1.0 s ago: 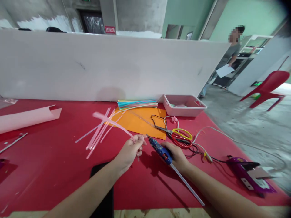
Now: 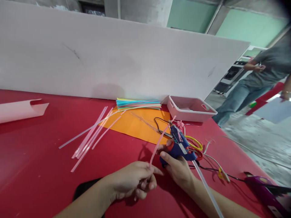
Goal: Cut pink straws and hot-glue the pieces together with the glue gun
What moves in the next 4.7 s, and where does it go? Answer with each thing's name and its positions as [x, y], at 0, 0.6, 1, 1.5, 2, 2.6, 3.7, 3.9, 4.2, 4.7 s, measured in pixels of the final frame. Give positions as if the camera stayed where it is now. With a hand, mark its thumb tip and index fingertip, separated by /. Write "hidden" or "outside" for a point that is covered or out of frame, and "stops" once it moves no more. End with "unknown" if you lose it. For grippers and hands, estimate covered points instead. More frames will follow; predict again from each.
pink straw with pipe cleaner: [157, 146] [164, 148] [162, 151] [161, 152] [159, 152] [150, 135] [152, 134] [154, 134] stops
blue hot glue gun: [187, 143] [184, 141] [184, 141] [183, 141] [184, 144] hidden [173, 164] [174, 164] [175, 163] [176, 162]
left hand: [158, 165]/[163, 175] [159, 170]/[157, 166] [163, 181]/[159, 173] [164, 177]/[157, 170] [157, 164]/[155, 167] [145, 149]/[144, 150] [144, 155]/[145, 152] [145, 155]/[146, 152] stops

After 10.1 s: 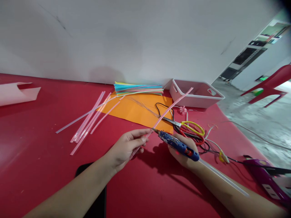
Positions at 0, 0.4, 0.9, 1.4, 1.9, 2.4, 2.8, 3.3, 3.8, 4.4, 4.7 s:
pink straw with pipe cleaner: [160, 120] [158, 122] [157, 123] [156, 122] [158, 118] [155, 122] [155, 125] [155, 127] [158, 122] [151, 124] [149, 123]
blue hot glue gun: [177, 145] [178, 144] [179, 143] [182, 144] [174, 150] [176, 148] [177, 145] [179, 143] [183, 141] [176, 147] [175, 147]
left hand: [149, 139]/[150, 131] [149, 140]/[151, 131] [150, 140]/[152, 131] [149, 139]/[147, 132] [150, 138]/[137, 136] [151, 139]/[137, 137] [151, 141]/[138, 138] [151, 141]/[138, 138] [150, 138]/[139, 136] [147, 137]/[147, 135] [146, 136]/[145, 136]
right hand: [170, 146]/[169, 146] [171, 145]/[170, 144] [171, 143]/[173, 145] [171, 143]/[174, 146] [167, 151]/[166, 149] [168, 148]/[169, 148] [169, 146]/[170, 146] [170, 143]/[172, 145] [172, 142]/[174, 144] [168, 148]/[170, 148] [167, 148]/[168, 147]

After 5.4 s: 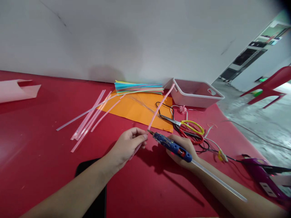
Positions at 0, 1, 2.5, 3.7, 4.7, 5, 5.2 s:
pink straw with pipe cleaner: [152, 121] [154, 121] [154, 124] [155, 124] [154, 125] [146, 123] [146, 124]
left hand: [150, 135]/[146, 136] [149, 134]/[146, 135] [150, 136]/[148, 136] [150, 136]/[148, 134] [151, 134]/[139, 136] [147, 134]/[142, 134] [146, 135]/[142, 132]

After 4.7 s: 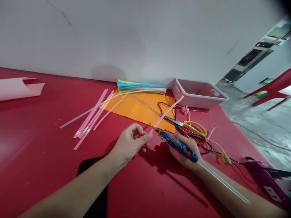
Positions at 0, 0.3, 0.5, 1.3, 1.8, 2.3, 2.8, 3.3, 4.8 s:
pink straw with pipe cleaner: [156, 125] [149, 122] [148, 124] [150, 123] [162, 119] [156, 118] [155, 121] [155, 122] [161, 120]
left hand: [154, 134]/[142, 135] [150, 134]/[144, 133] [149, 135]/[145, 132] [149, 133]/[148, 131] [148, 133]/[150, 137] [147, 132]/[146, 138] [148, 132]/[147, 137] [149, 132]/[148, 137] [151, 132]/[149, 137]

